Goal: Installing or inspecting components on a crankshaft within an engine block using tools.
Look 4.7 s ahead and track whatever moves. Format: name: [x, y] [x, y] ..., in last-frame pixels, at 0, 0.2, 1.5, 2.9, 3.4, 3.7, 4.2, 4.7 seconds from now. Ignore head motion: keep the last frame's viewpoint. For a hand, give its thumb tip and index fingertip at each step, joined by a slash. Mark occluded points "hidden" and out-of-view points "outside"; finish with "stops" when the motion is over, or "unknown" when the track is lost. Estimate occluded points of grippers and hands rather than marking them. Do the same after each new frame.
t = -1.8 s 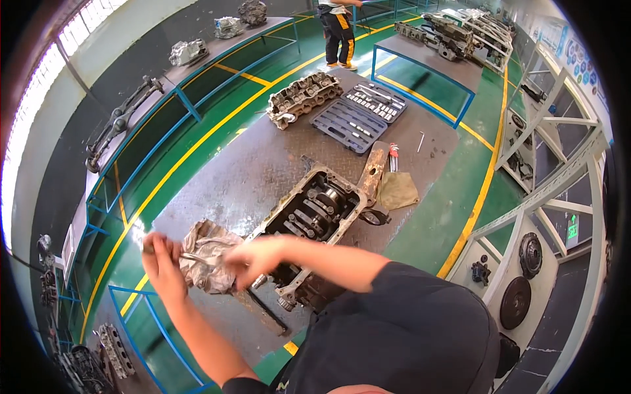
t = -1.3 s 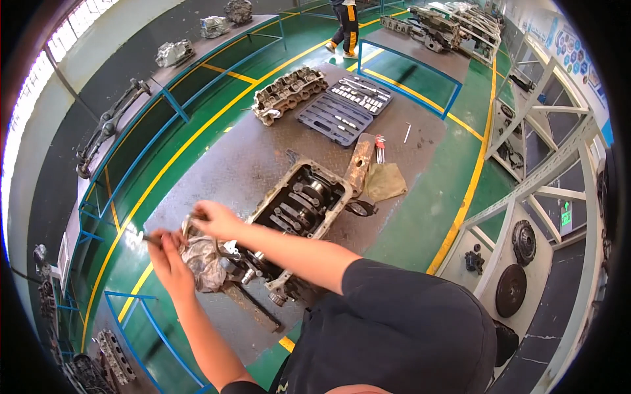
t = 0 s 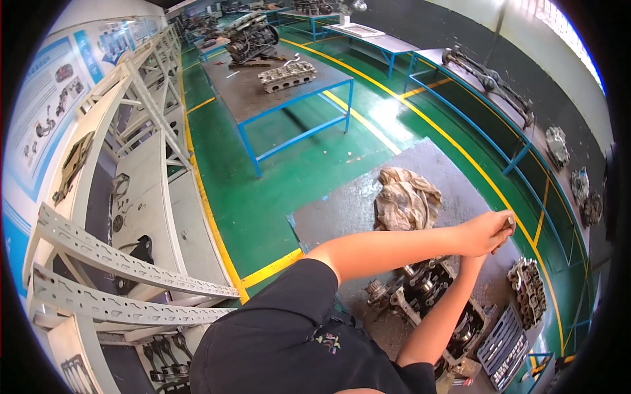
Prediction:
bent steel speed-handle socket wrench: [501, 230] [454, 223] [522, 264] [481, 245] [511, 248] [474, 247] [430, 236] [285, 250]
left hand: [506, 230]/[504, 229] [504, 226]/[503, 224] [516, 261]/[513, 253] [495, 234]/[495, 230] [511, 256]/[504, 251] [500, 213]/[489, 220] [463, 143]/[451, 166] [286, 203]/[282, 217]
right hand: [466, 232]/[481, 223] [425, 251]/[435, 236] [473, 240]/[482, 239] [466, 257]/[468, 249] [469, 230]/[480, 224] [458, 249]/[452, 257] [450, 262]/[450, 254] [422, 270]/[425, 269]

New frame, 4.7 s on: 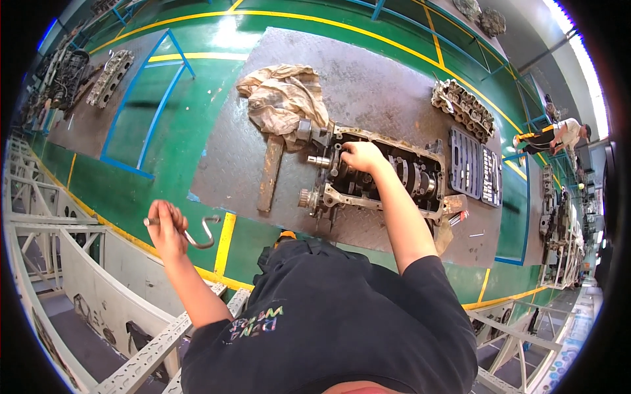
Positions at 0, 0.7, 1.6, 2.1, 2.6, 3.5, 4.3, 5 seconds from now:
bent steel speed-handle socket wrench: [194, 242] [219, 264] hidden hidden hidden [236, 285] [230, 281] [225, 278]
left hand: [159, 201]/[167, 215] [220, 257]/[219, 270] [233, 263]/[235, 268] [232, 267]/[231, 271] [232, 278]/[234, 281] [233, 281]/[234, 290] [231, 281]/[233, 290] [226, 275]/[229, 284]
right hand: [343, 153]/[346, 149] [385, 207]/[386, 199] [353, 167]/[352, 167] [356, 168]/[347, 158] [360, 159]/[350, 151] [359, 153]/[359, 150] [357, 151]/[353, 149] [350, 147]/[350, 142]

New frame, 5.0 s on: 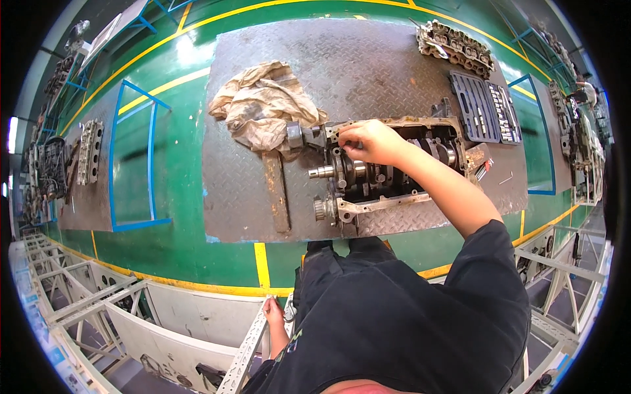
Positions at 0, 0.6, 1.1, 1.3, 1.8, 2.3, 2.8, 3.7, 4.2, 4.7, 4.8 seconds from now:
bent steel speed-handle socket wrench: [270, 300] [258, 292] [238, 286] [260, 267] [383, 174] [397, 177] [392, 143] [322, 203] [355, 70] [378, 135] [381, 65]
left hand: [271, 298]/[276, 305] [260, 289]/[265, 296] [155, 254]/[180, 250] [155, 173]/[197, 173] [385, 65]/[383, 97] [419, 71]/[406, 105] [351, 29]/[368, 96] [393, 77]/[378, 90] [439, 111]/[420, 104] [392, 106]/[380, 88] [430, 103]/[419, 86]
right hand: [349, 150]/[347, 144] [344, 161]/[336, 148] [284, 292]/[260, 259] [269, 271]/[277, 254] [381, 188]/[371, 190] [397, 188]/[378, 192] [374, 129]/[381, 141] [308, 148]/[314, 132] [323, 124]/[335, 114] [352, 134]/[356, 119] [314, 145]/[326, 124]

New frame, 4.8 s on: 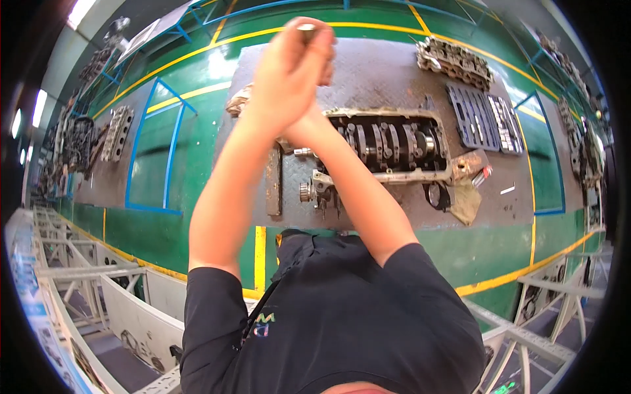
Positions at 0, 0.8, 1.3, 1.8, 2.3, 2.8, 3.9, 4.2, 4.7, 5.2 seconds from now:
bent steel speed-handle socket wrench: [307, 33] [313, 88] [295, 128] [322, 114] [279, 115] [192, 192] [229, 186] stops
left hand: [310, 32]/[314, 30] [278, 37]/[287, 40] [304, 25]/[303, 28] [329, 40]/[329, 38] [283, 12]/[287, 9] [158, 127]/[166, 122] [256, 209]/[258, 201] [259, 192]/[251, 185] [307, 165]/[301, 149] [323, 173]/[315, 160]
right hand: [280, 101]/[290, 88] [313, 109]/[312, 96] [327, 136]/[323, 127] [314, 74]/[320, 67] [313, 94]/[299, 94] [319, 158]/[325, 154] [389, 204]/[393, 203] [437, 175]/[442, 170] [437, 162]/[432, 128] [437, 159]/[433, 129]

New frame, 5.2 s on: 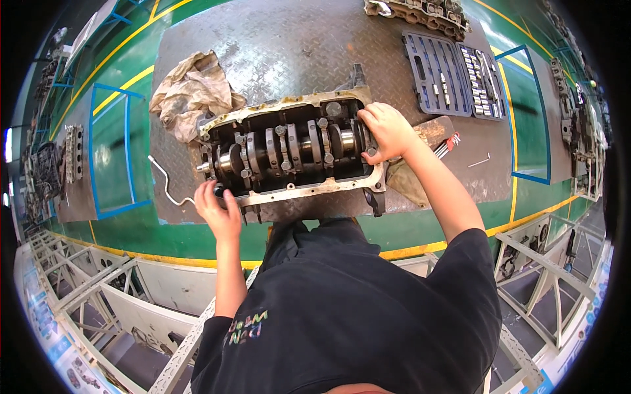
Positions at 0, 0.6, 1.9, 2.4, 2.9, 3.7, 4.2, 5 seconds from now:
left hand: [225, 192]/[213, 181] [244, 185]/[227, 175] [352, 178]/[349, 168] [348, 155]/[346, 159] [342, 154]/[340, 159] [349, 151]/[343, 158] [346, 151]/[341, 158] [356, 155]/[353, 161]
right hand: [368, 152]/[361, 113] [366, 152]/[358, 115] [357, 151]/[356, 117] [354, 144]/[357, 120] [354, 145]/[358, 122] [358, 144]/[361, 119] stops

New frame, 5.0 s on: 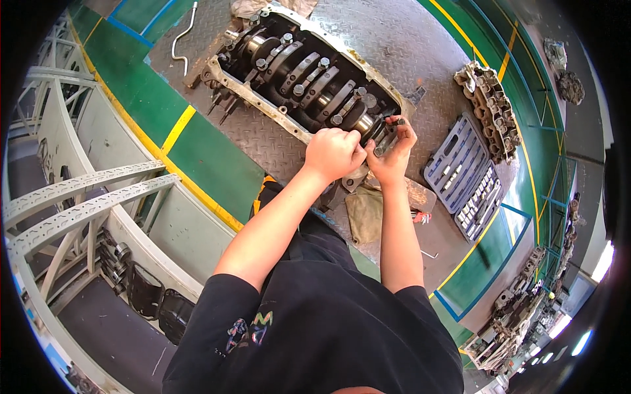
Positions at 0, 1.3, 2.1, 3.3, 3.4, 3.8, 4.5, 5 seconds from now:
left hand: [357, 145]/[350, 146] [262, 84]/[259, 82] [262, 75]/[254, 76] [257, 79]/[256, 80] [258, 78]/[255, 80] [256, 77]/[251, 80] [269, 86]/[270, 84] [323, 118]/[330, 112]
right hand: [369, 140]/[396, 126] [344, 126]/[366, 90] [344, 137]/[379, 115] [346, 106]/[370, 88] [344, 103]/[368, 84] [326, 117]/[359, 86] [340, 130]/[363, 87] [332, 121]/[348, 85]

